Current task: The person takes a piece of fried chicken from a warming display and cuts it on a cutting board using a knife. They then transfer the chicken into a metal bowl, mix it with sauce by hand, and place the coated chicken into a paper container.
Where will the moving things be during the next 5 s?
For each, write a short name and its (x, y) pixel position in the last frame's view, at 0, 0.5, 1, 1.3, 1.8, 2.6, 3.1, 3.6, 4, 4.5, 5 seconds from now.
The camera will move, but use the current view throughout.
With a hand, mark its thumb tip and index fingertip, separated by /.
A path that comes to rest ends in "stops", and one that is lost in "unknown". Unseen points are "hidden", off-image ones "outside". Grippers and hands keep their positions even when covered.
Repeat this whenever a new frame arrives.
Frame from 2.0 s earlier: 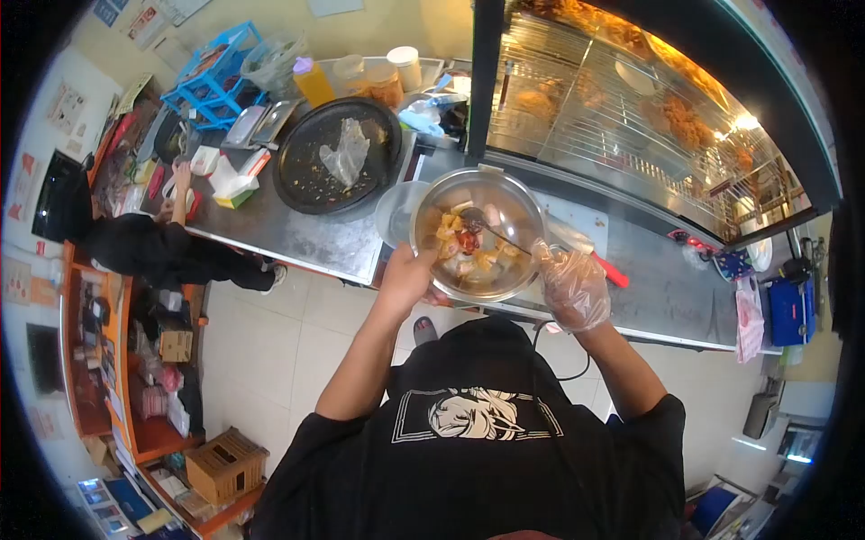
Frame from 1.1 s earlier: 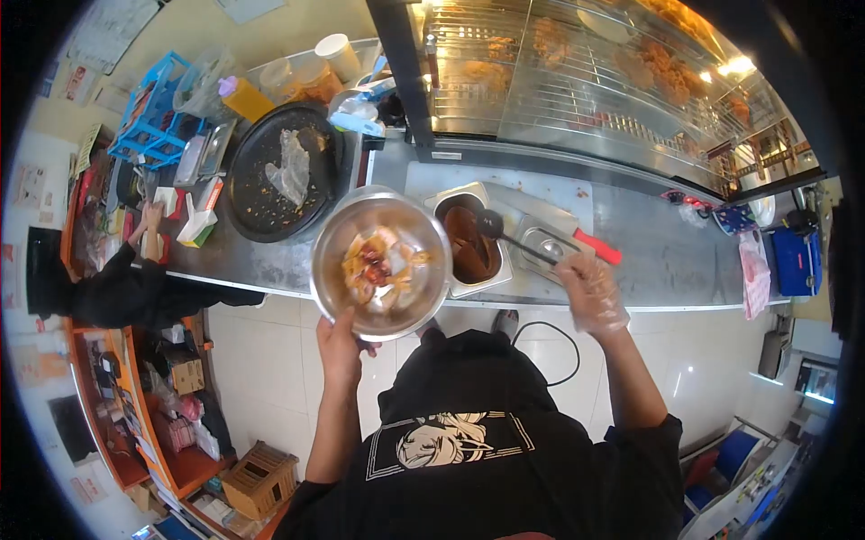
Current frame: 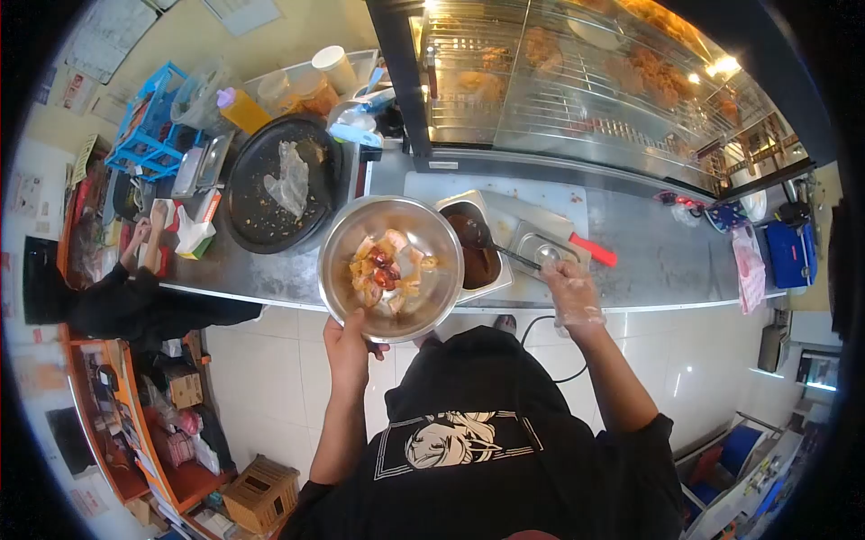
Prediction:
round metal mixing bowl: (391, 267) (407, 244) (422, 244) (426, 250) (422, 261) (373, 281) (385, 275) (416, 259) (417, 264) (374, 280) (370, 300)
black sauce ladle: (507, 251) (470, 265) (441, 265) (442, 256) (475, 239) (473, 243) (503, 253) (427, 275) (442, 255) (520, 258) (502, 266)
chopped fried chicken pieces: (387, 271) (398, 245) (415, 251) (418, 257) (420, 269) (377, 279) (385, 278) (415, 266) (413, 273) (377, 286) (343, 321)
left hand: (358, 309)/(366, 308) (374, 286)/(383, 278) (387, 284)/(395, 276) (390, 290)/(397, 282) (386, 299)/(390, 293) (349, 324)/(352, 320) (354, 320)/(360, 317) (381, 300)/(388, 289) (383, 305)/(386, 293) (351, 327)/(356, 321) (345, 340)/(354, 335)
right hand: (546, 270)/(548, 275) (521, 299)/(516, 290) (492, 296)/(480, 284) (495, 288)/(479, 272) (525, 274)/(527, 268) (487, 262)/(494, 261) (543, 263)/(546, 270) (480, 297)/(469, 289) (489, 287)/(483, 276) (561, 274)/(565, 277) (382, 341)/(361, 305)

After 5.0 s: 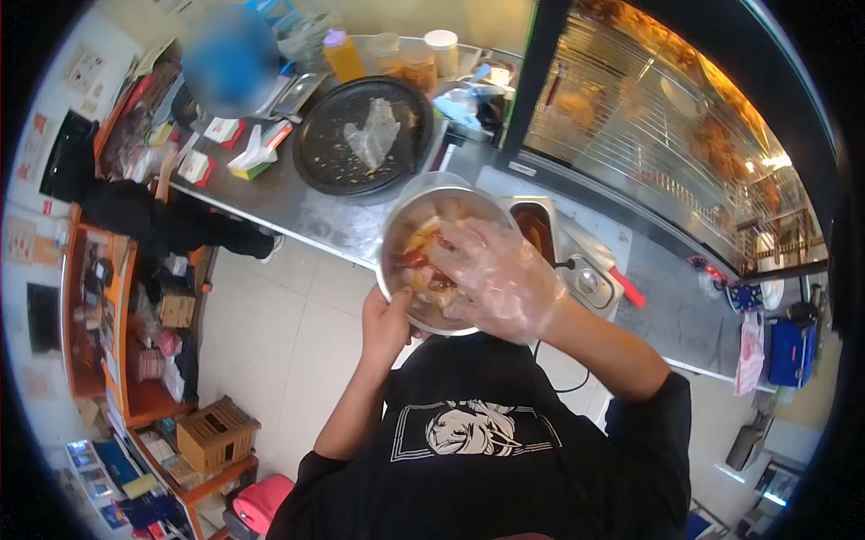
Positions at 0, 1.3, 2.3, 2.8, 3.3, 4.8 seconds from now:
round metal mixing bowl: (443, 256) (343, 243) (313, 318) (267, 317) (214, 296) (228, 269)
chopped fried chicken pieces: (427, 261) (326, 266) (312, 334) (285, 338) (227, 315) (221, 285)
left hand: (407, 286)/(414, 286) (308, 272)/(317, 273) (304, 361)/(312, 359) (259, 347)/(266, 348) (209, 325)/(214, 321) (216, 298)/(220, 293)
right hand: (458, 291)/(450, 251) (332, 281)/(314, 244) (308, 330)/(308, 314) (289, 326)/(274, 319) (228, 304)/(224, 277) (224, 284)/(220, 259)

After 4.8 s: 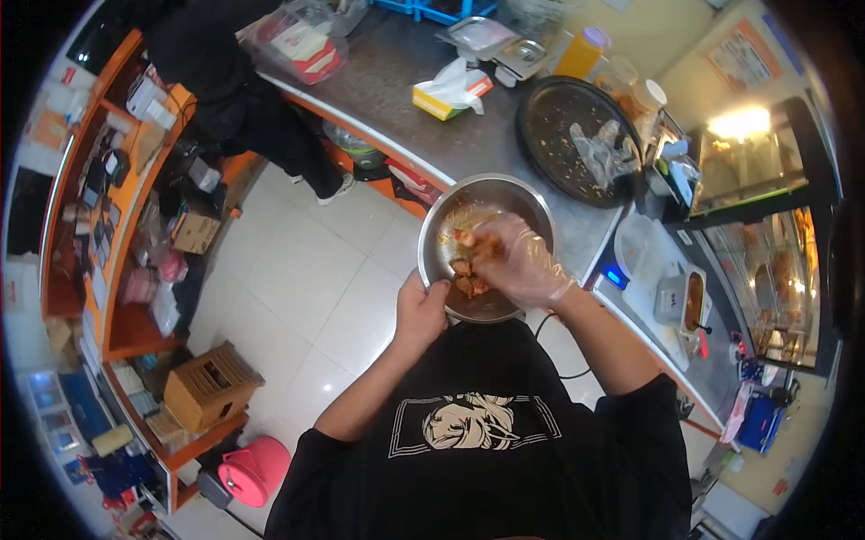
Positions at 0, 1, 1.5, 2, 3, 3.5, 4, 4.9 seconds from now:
round metal mixing bowl: (487, 247) (574, 255) (581, 266) (578, 266) (567, 261) (580, 256) (595, 270) (592, 250)
chopped fried chicken pieces: (473, 267) (544, 295) (576, 308) (545, 282) (569, 289) (556, 266) (568, 300) (609, 276)
left hand: (446, 280)/(448, 272) (536, 287)/(539, 276) (536, 295)/(539, 283) (543, 302)/(544, 291) (530, 298)/(533, 285) (544, 296)/(545, 283) (554, 303)/(557, 290) (555, 291)/(555, 279)
right hand: (481, 268)/(482, 230) (554, 279)/(552, 266) (579, 297)/(570, 293) (556, 281)/(557, 262) (591, 284)/(576, 248) (584, 253)/(582, 235) (589, 279)/(576, 270) (627, 269)/(618, 232)

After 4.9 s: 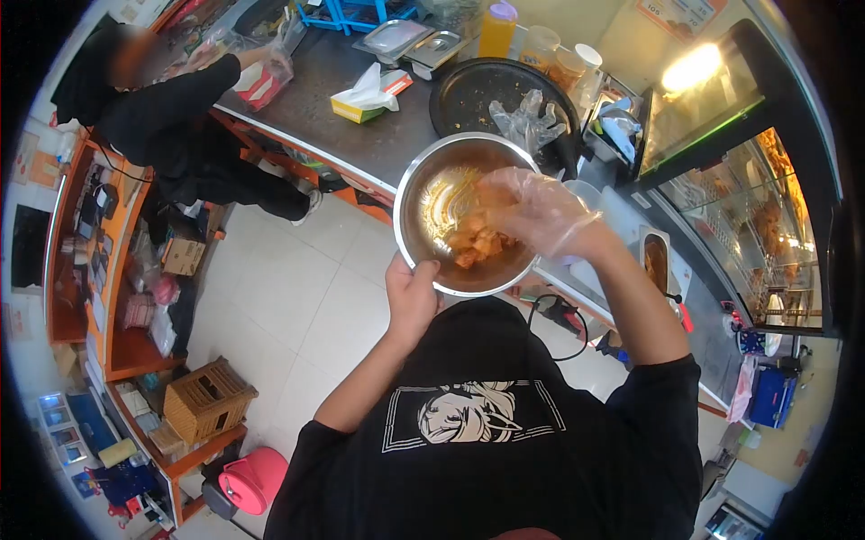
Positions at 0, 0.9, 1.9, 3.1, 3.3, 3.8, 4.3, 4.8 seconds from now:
round metal mixing bowl: (473, 215) (426, 216) (329, 225) (394, 153) stops
chopped fried chicken pieces: (478, 236) (419, 244) hidden hidden hidden hidden hidden hidden
left hand: (433, 262)/(435, 250) (391, 262)/(395, 254) (297, 244)/(306, 252) (389, 66)/(387, 62) (397, 84)/(399, 84) (354, 89)/(339, 90) (368, 111)/(361, 104) (363, 118)/(358, 111)
right hand: (493, 224)/(488, 189) (454, 221)/(440, 191) (309, 259)/(311, 258) (372, 160)/(381, 166) (374, 156)/(384, 162) stops

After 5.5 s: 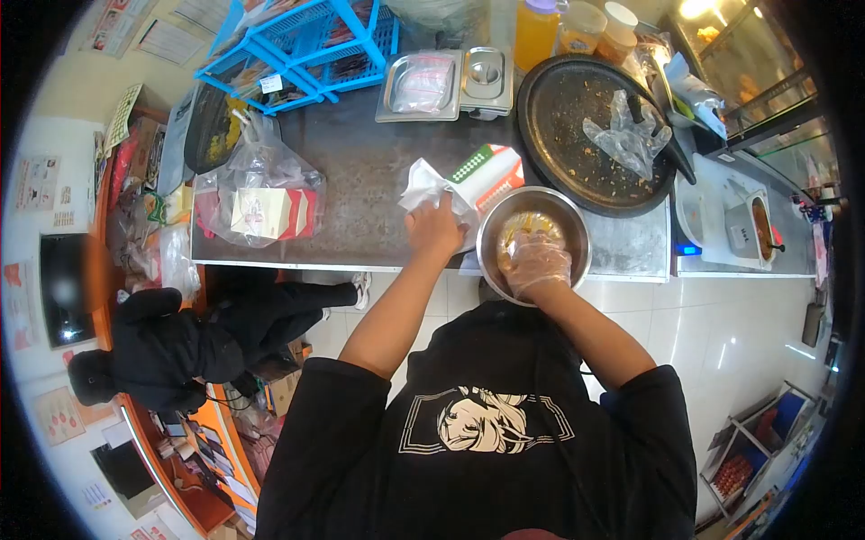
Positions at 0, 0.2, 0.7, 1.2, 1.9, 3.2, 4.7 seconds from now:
round metal mixing bowl: (532, 244) (533, 245) (531, 255) (533, 255) (541, 208) (435, 195) (332, 252)
chopped fried chicken pieces: hidden hidden hidden (516, 259) (504, 207) (441, 179) (402, 246)
left hand: (462, 225)/(445, 204) (458, 217)/(453, 201) (458, 212)/(453, 199) (494, 257)/(500, 272) (483, 218)/(491, 222) (382, 213)/(423, 212) (305, 299)/(329, 276)
right hand: (509, 256)/(525, 238) (511, 253)/(531, 235) (511, 271)/(517, 257) (509, 274)/(522, 261) (488, 222)/(495, 201) (417, 154)/(406, 178) (381, 244)/(372, 226)

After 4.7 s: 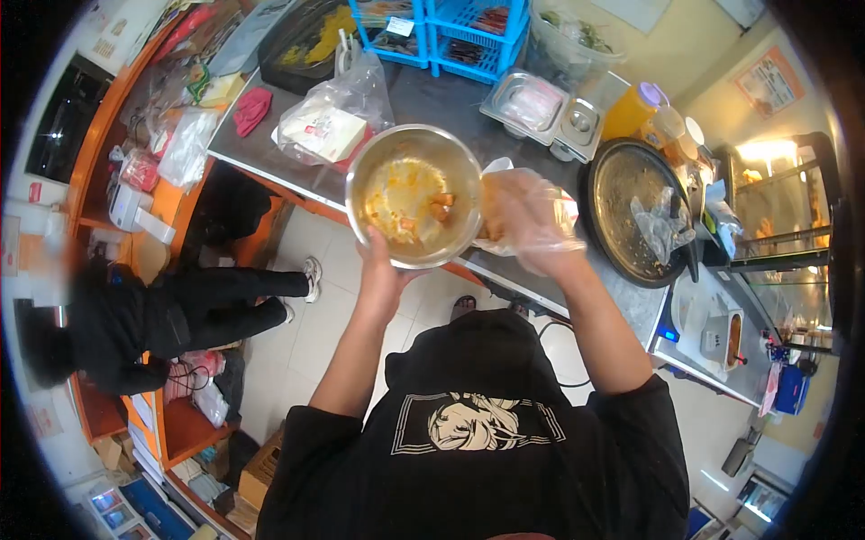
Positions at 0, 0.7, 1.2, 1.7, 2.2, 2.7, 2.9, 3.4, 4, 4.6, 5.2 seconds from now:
round metal mixing bowl: (414, 196) (429, 213) (419, 211) (386, 228) (428, 223) (611, 256) (631, 294) (691, 342) (695, 348) (654, 257) (660, 241)
chopped fried chicken pieces: (495, 220) (479, 214) (470, 211) (488, 221) (488, 221) (488, 221) (488, 221) (488, 221) (488, 221) (488, 221) hidden
left hand: (369, 226)/(390, 218) (388, 223)/(421, 232) (383, 232)/(409, 241) (355, 257)/(361, 260) (382, 255)/(403, 248) (564, 265)/(560, 261) (597, 274)/(586, 254) (674, 338)/(660, 318) (684, 345)/(670, 330) (636, 259)/(630, 271) (709, 298)/(694, 282)
right hand: (496, 206)/(490, 188) (428, 260)/(423, 258) (461, 189)/(453, 203) (505, 199)/(506, 199) (551, 228)/(547, 215) (572, 262)/(576, 252) (609, 311)/(610, 306) (688, 351)/(686, 345) (675, 375)/(671, 365) (733, 319)/(728, 315) (672, 242)/(666, 237)

